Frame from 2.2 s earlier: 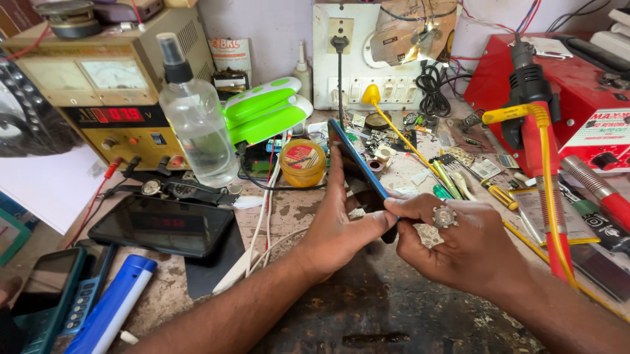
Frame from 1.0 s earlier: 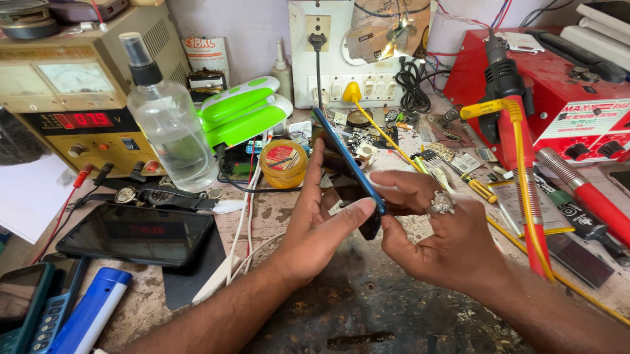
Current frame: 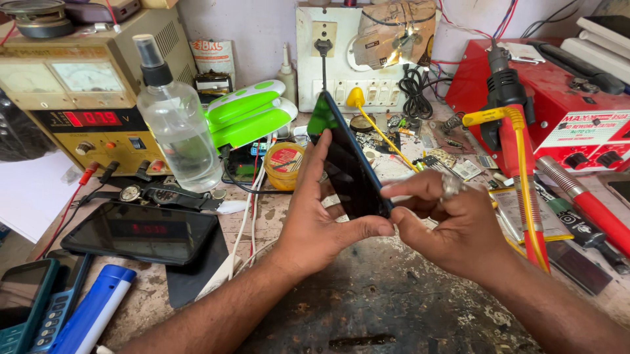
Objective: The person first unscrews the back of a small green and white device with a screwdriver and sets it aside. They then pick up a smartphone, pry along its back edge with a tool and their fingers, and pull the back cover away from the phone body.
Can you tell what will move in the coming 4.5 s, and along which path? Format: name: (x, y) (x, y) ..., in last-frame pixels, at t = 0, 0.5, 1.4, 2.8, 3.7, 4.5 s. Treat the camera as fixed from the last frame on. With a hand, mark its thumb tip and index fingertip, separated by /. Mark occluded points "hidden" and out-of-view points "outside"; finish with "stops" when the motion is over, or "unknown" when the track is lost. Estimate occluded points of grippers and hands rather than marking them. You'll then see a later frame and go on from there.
blue smartphone with black screen: (348, 161) (349, 164) (359, 170) (329, 171) (336, 172) (384, 195)
blue phone back cover: (360, 154) (362, 155) (378, 167) (337, 163) (350, 168) (402, 164)
left hand: (384, 231)/(324, 132) (384, 237)/(320, 130) (400, 260)/(323, 132) (349, 182)/(280, 138) (362, 204)/(299, 129) (387, 247)/(353, 140)
right hand: (398, 217)/(389, 198) (399, 220)/(398, 212) (397, 224)/(385, 167) (396, 220)/(379, 191) (383, 230)/(371, 196) (424, 202)/(422, 162)

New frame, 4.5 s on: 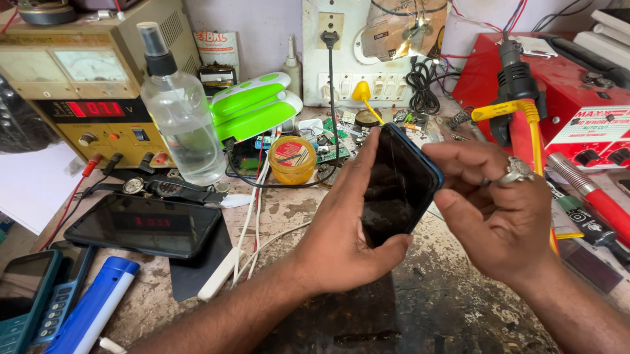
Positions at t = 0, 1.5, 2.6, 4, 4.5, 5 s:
blue smartphone with black screen: (399, 187) (415, 204) (425, 147) (362, 183) (357, 179) (346, 166)
blue phone back cover: (418, 154) (433, 194) hidden (367, 167) (365, 159) (358, 156)
left hand: (401, 241)/(369, 129) (431, 250)/(403, 138) (387, 185)/(316, 134) (376, 178)/(362, 161) (383, 183)/(356, 155) (378, 193)/(307, 137)
right hand: (441, 195)/(439, 153) (461, 215)/(444, 162) (514, 143)/(505, 131) (408, 224)/(401, 198) (408, 221)/(403, 201) (402, 229)/(396, 198)

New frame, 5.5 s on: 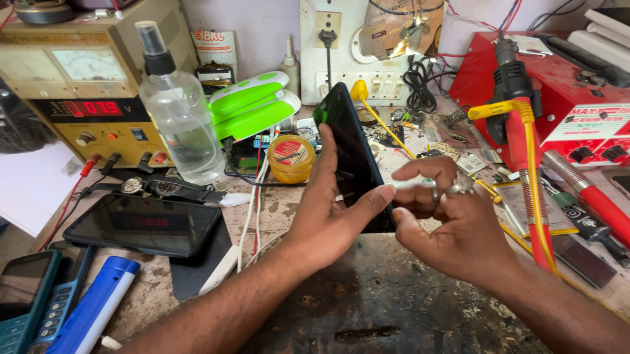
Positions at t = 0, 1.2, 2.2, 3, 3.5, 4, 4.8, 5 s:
blue smartphone with black screen: (353, 159) (353, 164) (357, 163) (354, 166) (360, 165) (363, 166) (365, 163) (360, 158)
left hand: (387, 195)/(321, 126) (383, 188)/(319, 143) (392, 208)/(319, 139) (372, 168)/(315, 138) (396, 212)/(315, 141) (398, 220)/(313, 139) (392, 222)/(328, 136) (382, 218)/(324, 129)
right hand: (399, 219)/(397, 195) (401, 216)/(402, 182) (410, 213)/(424, 173) (403, 222)/(415, 164) (404, 219)/(410, 186) (406, 222)/(411, 189) (406, 229)/(417, 184) (400, 228)/(407, 165)

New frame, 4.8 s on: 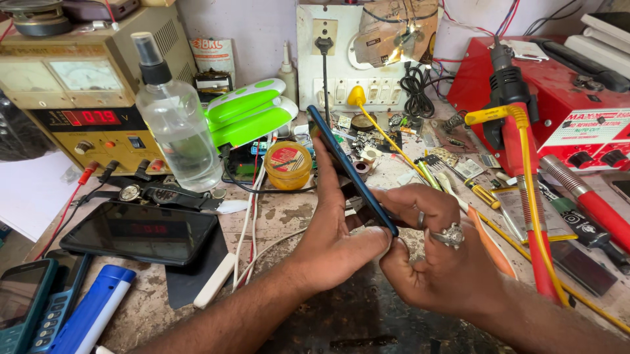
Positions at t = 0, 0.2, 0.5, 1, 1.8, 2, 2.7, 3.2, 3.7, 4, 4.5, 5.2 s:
blue smartphone with black screen: (349, 173) (345, 167) (352, 172) (361, 184) (388, 197) (392, 200) (350, 173) (363, 177) (356, 175) (336, 171) (353, 179) (377, 193)
blue phone back cover: (354, 171) (352, 165) (366, 169) (374, 179) (406, 197) (410, 194) (354, 173) (367, 176) (360, 172) (344, 170) (359, 174) (397, 193)
left hand: (376, 233)/(314, 145) (367, 229)/(310, 139) (372, 235)/(321, 141) (387, 252)/(331, 149) (399, 278)/(356, 158) (399, 280)/(357, 159) (359, 224)/(334, 150) (375, 227)/(343, 155) (377, 226)/(329, 154) (338, 203)/(343, 146) (372, 219)/(334, 147) (387, 269)/(349, 151)
right hand: (391, 240)/(399, 196) (385, 239)/(391, 175) (384, 230)/(378, 167) (383, 224)/(377, 150) (405, 199)/(415, 105) (412, 178)/(432, 111) (389, 236)/(376, 162) (396, 245)/(389, 166) (387, 237)/(382, 166) (369, 242)/(351, 177) (388, 243)/(370, 182) (400, 211)/(409, 129)

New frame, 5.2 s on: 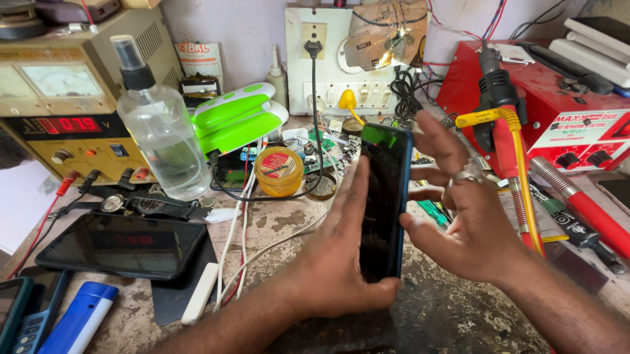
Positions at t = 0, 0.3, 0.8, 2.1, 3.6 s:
blue smartphone with black screen: (383, 202) (405, 209) (416, 215) (381, 204) (351, 206)
blue phone back cover: (405, 202) (430, 214) (444, 224) (398, 202) (388, 202)
left hand: (395, 284)/(352, 157) (402, 295)/(359, 170) (409, 302)/(367, 176) (395, 257)/(374, 180) (360, 227)/(375, 208)
right hand: (409, 221)/(417, 133) (443, 199)/(452, 143) (464, 194)/(473, 163) (408, 210)/(389, 176) (400, 207)/(389, 160)

